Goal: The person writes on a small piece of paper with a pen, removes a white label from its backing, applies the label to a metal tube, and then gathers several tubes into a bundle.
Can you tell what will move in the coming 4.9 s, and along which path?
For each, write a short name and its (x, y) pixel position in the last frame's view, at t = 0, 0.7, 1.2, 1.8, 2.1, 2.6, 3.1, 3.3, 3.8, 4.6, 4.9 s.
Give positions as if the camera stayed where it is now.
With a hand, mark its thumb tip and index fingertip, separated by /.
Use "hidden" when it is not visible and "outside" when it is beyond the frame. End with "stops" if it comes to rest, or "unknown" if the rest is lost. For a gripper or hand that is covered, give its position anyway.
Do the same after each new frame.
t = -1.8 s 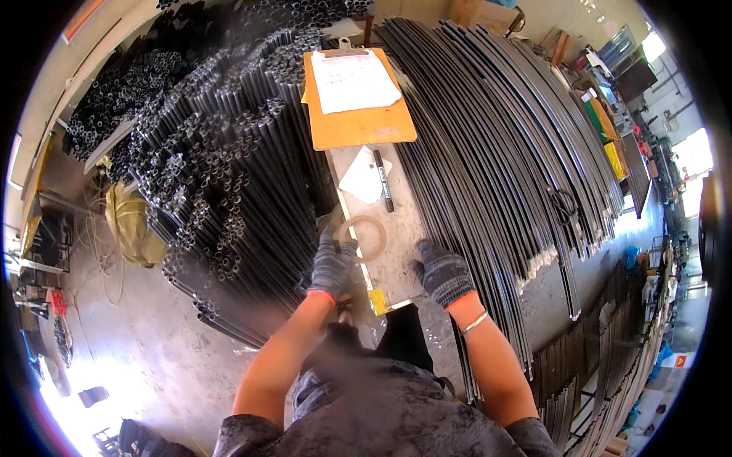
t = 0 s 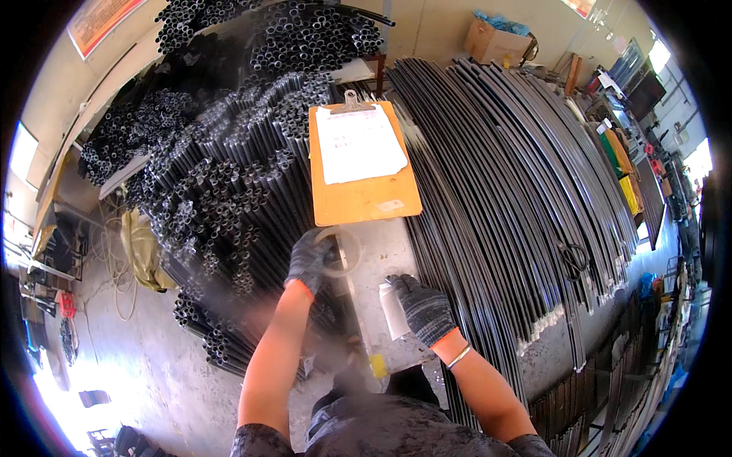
black marker pen: hidden (405, 284) (401, 310) (438, 308) (440, 307) (471, 300) (442, 313) (447, 314) (446, 321) (419, 319) (418, 317)
roll of clear tape: (336, 251) (358, 230) stops
left hand: (329, 240)/(330, 231) (362, 276)/(358, 246) (376, 314)/(377, 303) (404, 335)/(393, 326) (405, 342)/(404, 334) (378, 346)/(370, 339) (398, 346)/(409, 333) (393, 338)/(401, 326) (390, 343)/(395, 324) stops
right hand: (408, 296)/(397, 279) (411, 306)/(404, 278) (419, 334)/(421, 305) (438, 287)/(429, 318) (448, 282)/(438, 316) (514, 283)/(476, 294) (451, 314)/(440, 315) (447, 311)/(439, 311) (432, 318)/(436, 312) (405, 316)/(407, 310) (404, 314)/(408, 310)

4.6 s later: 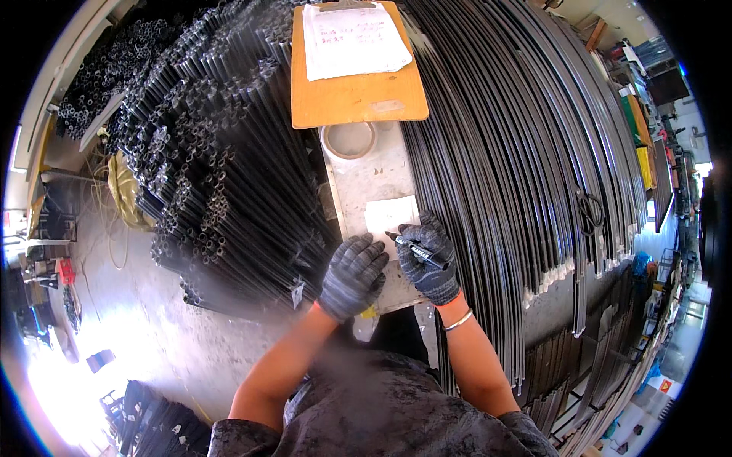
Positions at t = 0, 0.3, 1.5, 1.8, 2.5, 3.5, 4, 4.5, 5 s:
black marker pen: (419, 251) (418, 250) (414, 250) (420, 258) (418, 267) (419, 266) (425, 267) (426, 267) (431, 263)
right hand: (401, 246)/(405, 240) (400, 244)/(406, 239) (399, 245)/(404, 240) (403, 250)/(407, 243) (401, 262)/(404, 251) (404, 260)/(409, 259) (411, 262)/(417, 253) stops

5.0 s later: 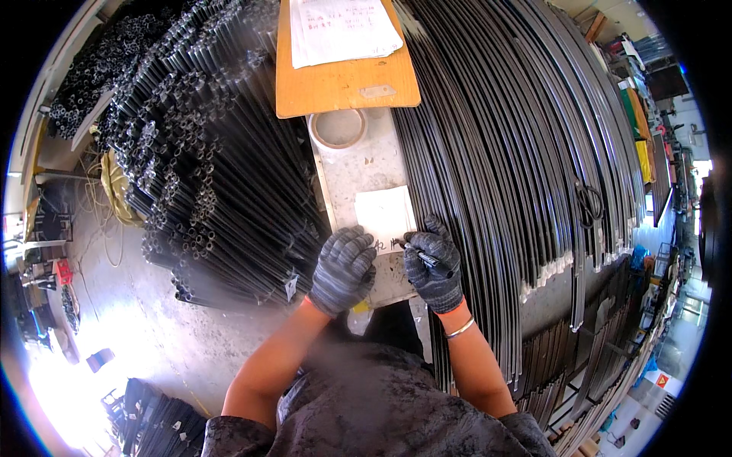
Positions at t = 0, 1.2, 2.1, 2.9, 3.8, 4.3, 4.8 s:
black marker pen: (424, 256) (409, 240) (414, 245) (418, 246) (413, 218) (400, 215) (411, 201)
right hand: (407, 251)/(414, 248) (400, 242)/(401, 231) (400, 242)/(406, 232) (402, 240)/(409, 232) (414, 213)/(409, 188) (406, 209)/(393, 192) (414, 193)/(401, 177)

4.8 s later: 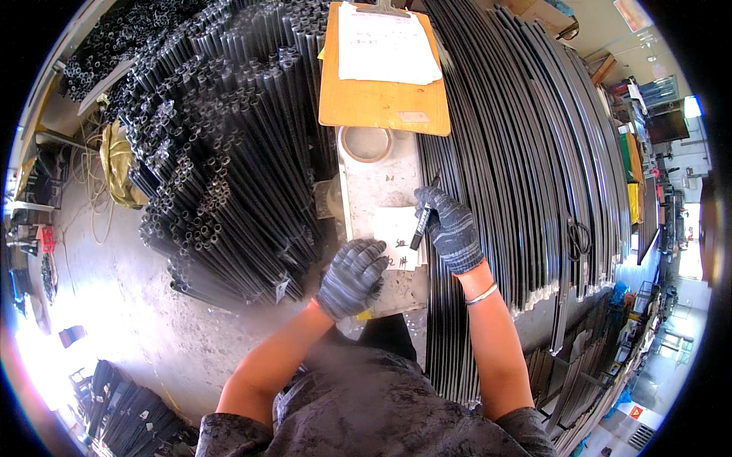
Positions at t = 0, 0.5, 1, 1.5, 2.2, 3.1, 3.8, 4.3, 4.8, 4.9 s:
black marker pen: (423, 221) (414, 224) (414, 223) (434, 203) (428, 214) (424, 231) (434, 265) (422, 262) stops
single white paper label: (399, 238) (398, 238) (400, 234) (411, 221) (412, 232) (410, 174) stops
right hand: (426, 213)/(417, 197) (415, 222)/(412, 203) (418, 217)/(420, 199) (428, 189)/(422, 176) (426, 209)/(422, 189) (432, 217)/(426, 204) (413, 257)/(417, 248) (404, 256)/(408, 249) stops

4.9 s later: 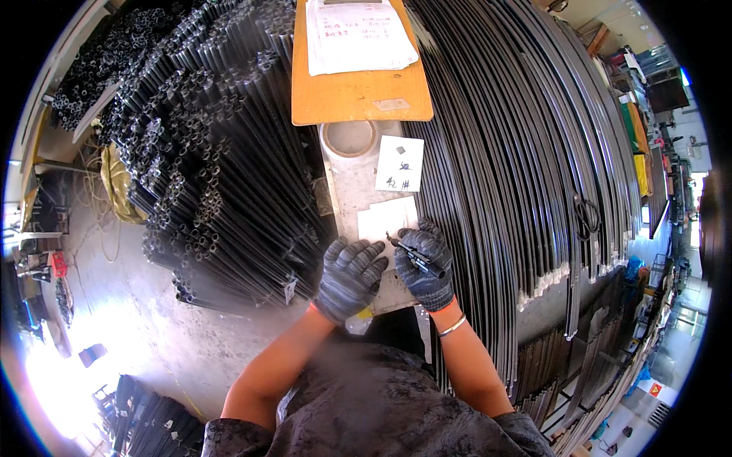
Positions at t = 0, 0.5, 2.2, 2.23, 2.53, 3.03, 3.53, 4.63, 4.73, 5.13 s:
black marker pen: (416, 257) (418, 256) (405, 274) (405, 274) (405, 272) (408, 271) (416, 268) (421, 267) (430, 268) (439, 278)
right hand: (401, 248)/(404, 243) (401, 250)/(405, 243) (388, 266)/(393, 261) (388, 266)/(392, 261) (391, 263)/(395, 259) (393, 261)/(396, 259) (402, 263)/(407, 256) (405, 260)/(408, 254) (405, 261)/(411, 256) (413, 272)/(416, 266)

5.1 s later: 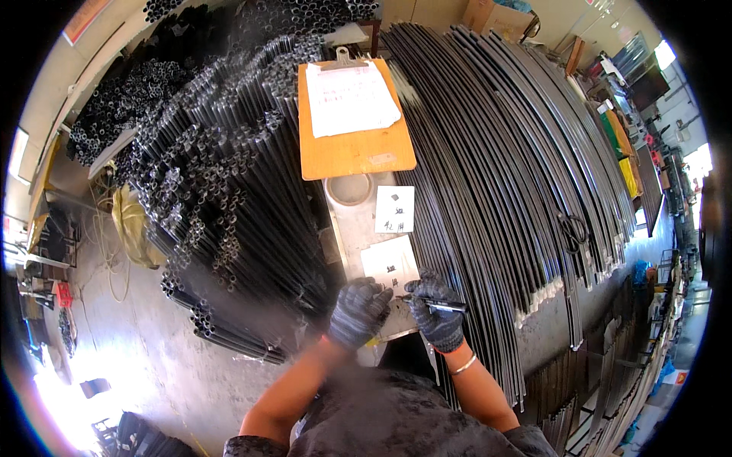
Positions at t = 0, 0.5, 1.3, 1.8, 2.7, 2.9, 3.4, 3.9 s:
black marker pen: (435, 303) (443, 314) (401, 340) (390, 306) (386, 204) stops
left hand: (382, 311)/(390, 293) (396, 305)/(395, 295) (390, 342)/(383, 325) (371, 291)/(368, 268) (333, 230)/(326, 224) (340, 229)/(336, 226) (303, 209)/(303, 195) (261, 212)/(260, 185)
right hand: (412, 299)/(413, 293) (416, 309)/(418, 305) (407, 349)/(408, 335) (406, 314)/(401, 299) (396, 169)/(393, 152) (420, 175)/(418, 168) (370, 221)/(367, 218) (332, 217)/(315, 171)

